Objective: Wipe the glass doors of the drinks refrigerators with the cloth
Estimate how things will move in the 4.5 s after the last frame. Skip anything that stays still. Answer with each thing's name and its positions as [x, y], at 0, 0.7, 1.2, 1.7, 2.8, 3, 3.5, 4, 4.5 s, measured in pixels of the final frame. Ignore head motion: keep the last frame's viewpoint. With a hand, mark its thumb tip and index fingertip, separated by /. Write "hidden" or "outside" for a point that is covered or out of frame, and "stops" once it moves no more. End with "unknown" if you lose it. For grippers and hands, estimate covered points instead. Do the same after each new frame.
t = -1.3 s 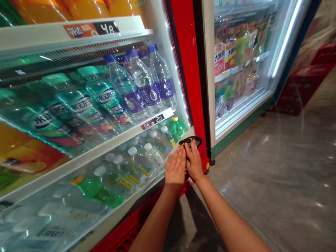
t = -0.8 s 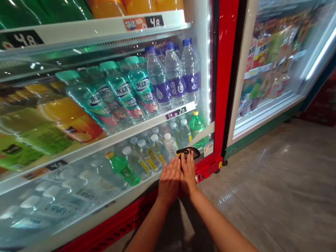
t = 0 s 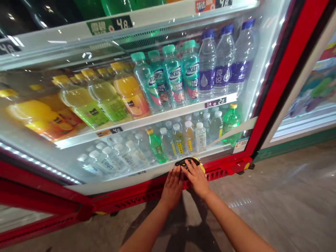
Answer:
black and yellow cloth: [187, 165] [170, 167] [157, 172] [139, 178] [93, 190] [100, 199] [87, 196] [48, 181] [30, 186]
left hand: [179, 183]/[183, 170] [162, 188]/[165, 174] [152, 193]/[153, 178] [134, 200]/[135, 186] [100, 210]/[93, 197] [105, 217]/[102, 202] [94, 216]/[79, 205] [64, 201]/[34, 195] [52, 210]/[19, 205]
right hand: [189, 173]/[179, 166] [171, 177]/[161, 171] [161, 182]/[149, 177] [142, 188]/[129, 186] [92, 203]/[78, 201] [101, 209]/[90, 206] [92, 205]/[79, 203] [54, 196]/[31, 194] [35, 202]/[12, 204]

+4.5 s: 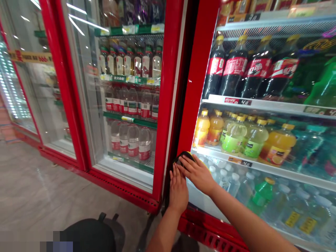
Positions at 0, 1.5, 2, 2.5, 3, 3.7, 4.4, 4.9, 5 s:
black and yellow cloth: [184, 159] [185, 156] [189, 103] [189, 80] [190, 61] [197, 38] [201, 25] outside outside
left hand: [179, 183]/[181, 168] [185, 181]/[183, 165] [187, 126]/[185, 109] [184, 105]/[186, 82] [187, 90]/[187, 64] [193, 72]/[194, 46] [195, 58]/[196, 35] [199, 17]/outside [197, 29]/[201, 5]
right hand: [184, 172]/[177, 165] [188, 169]/[182, 163] [193, 115]/[184, 109] [193, 95]/[186, 85] [192, 74]/[185, 67] [200, 54]/[192, 45] [204, 40]/[193, 29] outside [210, 10]/outside

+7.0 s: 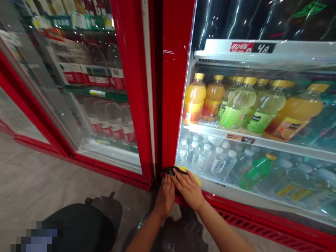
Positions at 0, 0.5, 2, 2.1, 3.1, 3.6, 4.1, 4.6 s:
black and yellow cloth: [173, 173] [180, 168] [234, 173] [230, 176] [295, 185] outside outside outside
left hand: [170, 190]/[173, 177] [176, 186]/[178, 173] [223, 191]/[231, 180] [219, 192]/[230, 183] [278, 199]/[292, 191] [312, 207]/outside outside outside
right hand: [177, 184]/[171, 176] [182, 182]/[177, 173] [239, 188]/[232, 179] [236, 191]/[229, 182] [291, 197]/[287, 187] [331, 210]/[332, 194] outside outside

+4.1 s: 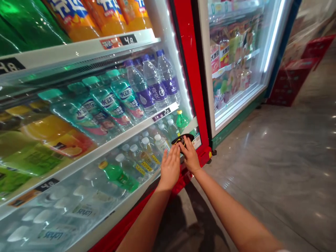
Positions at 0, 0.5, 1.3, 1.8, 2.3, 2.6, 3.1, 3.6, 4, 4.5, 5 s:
black and yellow cloth: [181, 141] [191, 141] [183, 122] [175, 108] [169, 106] [170, 110] [158, 129] [140, 140] [122, 155] [97, 170] [81, 182]
left hand: [177, 162]/[179, 148] [186, 157]/[190, 145] [182, 143]/[183, 127] [176, 132]/[175, 114] [169, 130]/[167, 112] [169, 134]/[168, 116] [156, 153]/[154, 136] [140, 164]/[135, 148] [124, 179]/[115, 163] [103, 195]/[90, 177] [89, 210]/[73, 191]
right hand: [185, 154]/[177, 144] [193, 152]/[188, 140] [186, 134]/[180, 122] [182, 125]/[173, 108] [175, 126]/[165, 108] [176, 128]/[165, 111] [164, 145]/[151, 131] [145, 155]/[128, 145] [131, 168]/[109, 162] [109, 183]/[79, 180] [93, 196]/[59, 196]

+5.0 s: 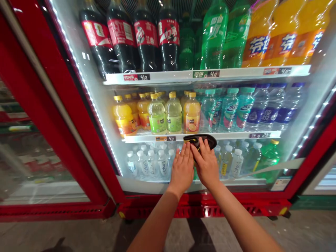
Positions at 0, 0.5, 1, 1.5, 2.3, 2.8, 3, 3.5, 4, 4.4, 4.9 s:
black and yellow cloth: [197, 142] [182, 146] [161, 143] [137, 144] [115, 139] [106, 128] [112, 138] [109, 131] [126, 121] [138, 113] [164, 108]
left hand: [190, 162]/[193, 145] [176, 164]/[178, 149] [157, 163]/[157, 147] [136, 165]/[135, 149] [115, 163]/[110, 146] [106, 154]/[105, 137] [113, 160]/[113, 144] [111, 152]/[106, 134] [124, 145]/[120, 125] [135, 138]/[132, 118] [157, 134]/[158, 114]
right hand: [196, 156]/[190, 143] [183, 157]/[174, 148] [162, 155]/[152, 145] [140, 158]/[129, 149] [117, 154]/[106, 144] [109, 143]/[96, 134] [114, 149]/[100, 142] [111, 142]/[97, 133] [130, 135]/[116, 124] [143, 129]/[132, 118] [164, 125]/[156, 114]

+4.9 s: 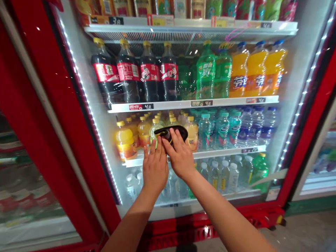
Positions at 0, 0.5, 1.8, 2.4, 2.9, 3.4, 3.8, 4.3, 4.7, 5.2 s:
black and yellow cloth: [170, 134] [193, 127] [234, 139] [260, 130] [274, 132] [287, 135] [285, 132] [286, 120] [288, 115] [281, 117]
left hand: [164, 158]/[165, 140] [186, 151]/[189, 133] [223, 157]/[229, 143] [247, 149]/[259, 134] [259, 150]/[273, 137] [271, 151]/[284, 138] [271, 149]/[287, 134] [272, 139]/[286, 125] [278, 132]/[283, 119] [266, 135]/[273, 125]
right hand: [170, 149]/[163, 139] [195, 141]/[187, 132] [235, 151]/[229, 141] [255, 146]/[252, 132] [269, 148]/[270, 133] [280, 148]/[288, 135] [281, 144]/[284, 131] [286, 133]/[289, 118] [287, 128]/[293, 111] [276, 132]/[283, 115]

